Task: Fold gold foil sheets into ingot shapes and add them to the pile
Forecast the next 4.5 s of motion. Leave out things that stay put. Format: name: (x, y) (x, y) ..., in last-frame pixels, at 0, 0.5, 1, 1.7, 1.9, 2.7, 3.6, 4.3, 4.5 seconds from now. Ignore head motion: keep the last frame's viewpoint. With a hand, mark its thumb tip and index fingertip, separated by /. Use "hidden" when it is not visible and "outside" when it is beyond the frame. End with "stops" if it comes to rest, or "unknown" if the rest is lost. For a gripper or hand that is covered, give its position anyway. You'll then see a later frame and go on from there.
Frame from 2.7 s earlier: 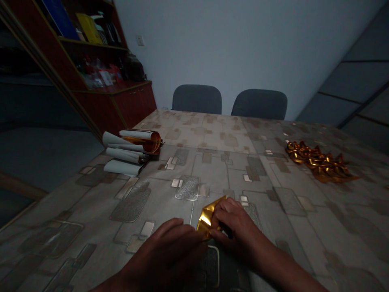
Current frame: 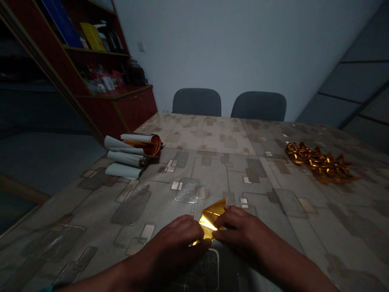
left hand: (203, 240)/(198, 249) (200, 238)/(215, 215) (200, 234)/(211, 218) (198, 243)/(206, 242) (200, 240)/(208, 238) (192, 235)/(209, 237) (208, 225)/(213, 208) (202, 222)/(205, 230) (200, 222)/(206, 232)
right hand: (219, 238)/(215, 246) (228, 219)/(217, 215) (212, 233)/(206, 215) (227, 209)/(223, 198) (226, 206)/(219, 202) (222, 239)/(226, 250) (231, 212)/(230, 217) (229, 220)/(229, 230) (230, 221)/(228, 233)

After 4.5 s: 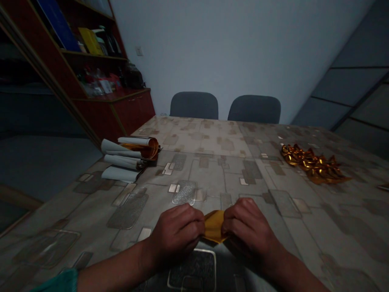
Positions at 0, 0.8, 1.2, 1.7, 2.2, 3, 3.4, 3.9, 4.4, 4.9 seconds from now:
partly folded gold foil sheet: (213, 225) (210, 224) (211, 222) (211, 223) (212, 220) (213, 218) (211, 216) (211, 223) (209, 228) (208, 235)
left hand: (197, 225)/(203, 234) (199, 223)/(203, 228) (203, 225)/(206, 221) (197, 222)/(203, 226) (197, 223)/(202, 224) (201, 227)/(202, 222) (202, 219)/(203, 207) (204, 227)/(208, 212) (205, 233)/(215, 220) (209, 240)/(216, 232)
right hand: (227, 222)/(225, 235) (224, 222)/(222, 226) (223, 220)/(218, 220) (223, 220)/(224, 230) (225, 224)/(227, 235) (226, 223)/(225, 232) (226, 220)/(224, 228) (223, 227)/(220, 229) (219, 235)/(218, 237) (221, 236)/(220, 235)

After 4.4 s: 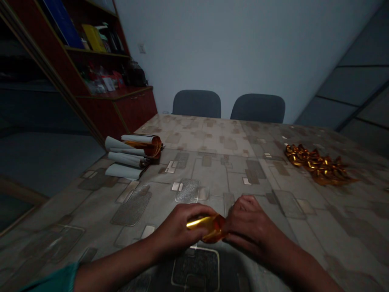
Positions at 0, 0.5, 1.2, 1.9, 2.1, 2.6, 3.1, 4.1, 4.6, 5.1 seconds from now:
partly folded gold foil sheet: (213, 227) (211, 234) (215, 232) (218, 231) (221, 228) (218, 232) (215, 234) (208, 224) (213, 221) (215, 221)
left hand: (208, 231)/(218, 220) (212, 239)/(219, 231) (205, 232)/(211, 237) (209, 233)/(215, 236) (209, 242)/(221, 237) (210, 239)/(217, 238) unknown
right hand: (223, 235)/(222, 236) (224, 235)/(223, 235) (227, 229)/(223, 228) (220, 229)/(222, 230) (220, 228)/(222, 227) (220, 229)/(224, 236) (221, 228)/(221, 231) (219, 229)/(222, 229) (227, 226)/(221, 225) (233, 250)/(217, 220)

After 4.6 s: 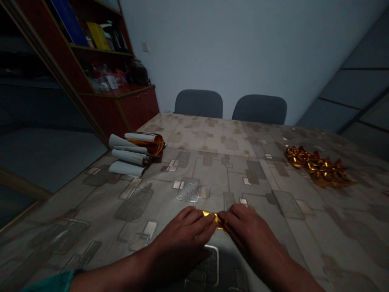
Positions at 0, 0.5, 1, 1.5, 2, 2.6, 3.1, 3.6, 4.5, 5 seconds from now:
partly folded gold foil sheet: (213, 219) (216, 219) (215, 219) (215, 219) (209, 218) (212, 216) (218, 205) (210, 206) (209, 208) (212, 205)
left hand: (207, 246)/(221, 227) (204, 247)/(220, 226) (203, 257)/(218, 228) (194, 254)/(213, 228) (186, 249)/(203, 226) (205, 220)/(202, 216) (216, 206)/(216, 199) (217, 209)/(211, 207) (216, 212)/(207, 207) (213, 202)/(210, 203)
right hand: (227, 224)/(221, 223) (232, 248)/(217, 218) (227, 255)/(214, 225) (229, 260)/(218, 227) (226, 260)/(218, 225) (224, 221)/(216, 215) (223, 208)/(225, 213) (218, 207)/(220, 218) (214, 208)/(217, 220) (219, 207)/(226, 218)

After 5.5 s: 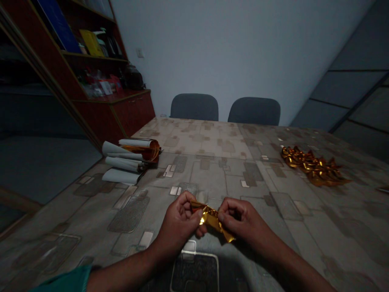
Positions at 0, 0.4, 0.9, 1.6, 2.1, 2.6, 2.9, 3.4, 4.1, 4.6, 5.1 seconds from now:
partly folded gold foil sheet: (211, 219) (216, 221) (213, 233) (216, 232) (210, 211) (206, 210) (205, 206) (206, 205) (207, 209) (204, 208) (203, 207)
left hand: (211, 210)/(196, 210) (198, 206)/(204, 214) (208, 207)/(209, 222) (219, 231)/(209, 228) (212, 210)/(204, 202) (214, 216)/(210, 212) (214, 214)/(209, 210) (214, 212)/(210, 212) (217, 218)/(215, 214) (216, 215)/(213, 215) (215, 213)/(213, 215)
right hand: (215, 217)/(223, 224) (220, 218)/(227, 224) (222, 229)/(226, 237) (227, 206)/(221, 200) (218, 225)/(207, 222) (218, 223)/(214, 229) (216, 215)/(214, 222) (219, 215)/(220, 222) (214, 219)/(218, 231) (216, 214)/(220, 225) (214, 218)/(217, 222)

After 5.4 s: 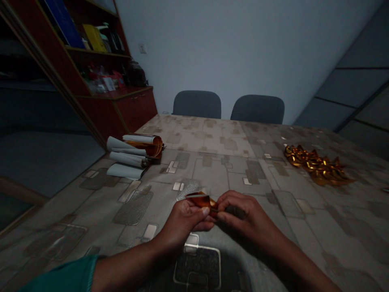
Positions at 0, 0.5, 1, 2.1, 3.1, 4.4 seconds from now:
partly folded gold foil sheet: (206, 204) (206, 205) (207, 203) (206, 200) (209, 202) (218, 214)
left hand: (217, 209)/(218, 209) (216, 209)/(217, 209) (216, 210)/(214, 208) (211, 205)/(212, 205) (216, 209)/(208, 203) (209, 205)/(205, 198)
right hand: (217, 213)/(220, 221) (220, 214)/(221, 221) (218, 212)/(221, 219) (218, 211)/(217, 199) (213, 212)/(213, 210) (224, 220)/(215, 216)

